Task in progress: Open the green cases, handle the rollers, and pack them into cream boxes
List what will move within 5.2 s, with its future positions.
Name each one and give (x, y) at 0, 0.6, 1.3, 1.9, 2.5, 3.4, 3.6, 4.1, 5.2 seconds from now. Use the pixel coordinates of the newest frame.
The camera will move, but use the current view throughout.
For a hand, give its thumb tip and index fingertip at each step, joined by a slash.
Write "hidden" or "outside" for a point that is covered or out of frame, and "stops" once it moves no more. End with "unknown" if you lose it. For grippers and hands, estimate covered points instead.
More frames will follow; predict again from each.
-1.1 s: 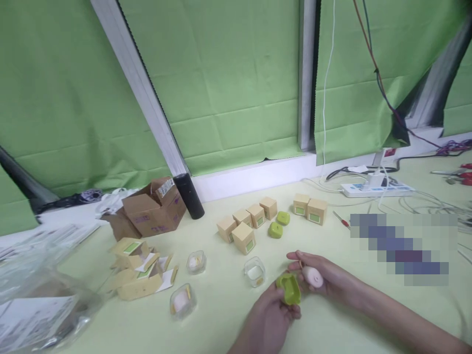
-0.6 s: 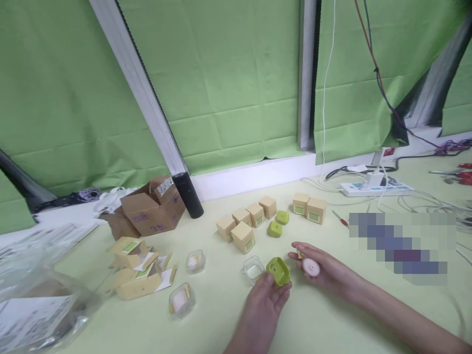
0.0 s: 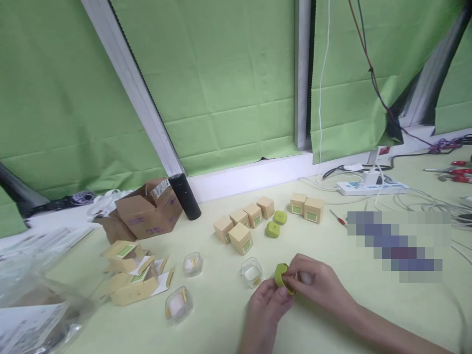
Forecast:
green case shell: (282, 276) (291, 289) (297, 308) (287, 289) (284, 304) (285, 304) (288, 311) stops
pale pink roller: (306, 278) (309, 281) (302, 272) (296, 265) (287, 299) (292, 301) (294, 307) (293, 307) (285, 306)
left hand: (285, 288)/(286, 282) (288, 292)/(284, 301) (276, 282)/(291, 281) (276, 284)/(280, 274) (280, 285)/(288, 279) (292, 304)/(301, 293) (295, 312)/(300, 297) (282, 301)/(297, 297) (298, 309)/(285, 298)
right hand: (287, 278)/(286, 285) (294, 283)/(292, 291) (314, 335)/(285, 293) (294, 278)/(285, 258) (292, 312)/(273, 293) (290, 316)/(276, 293) (294, 318)/(276, 305) (290, 330)/(274, 304) (306, 314)/(307, 322)

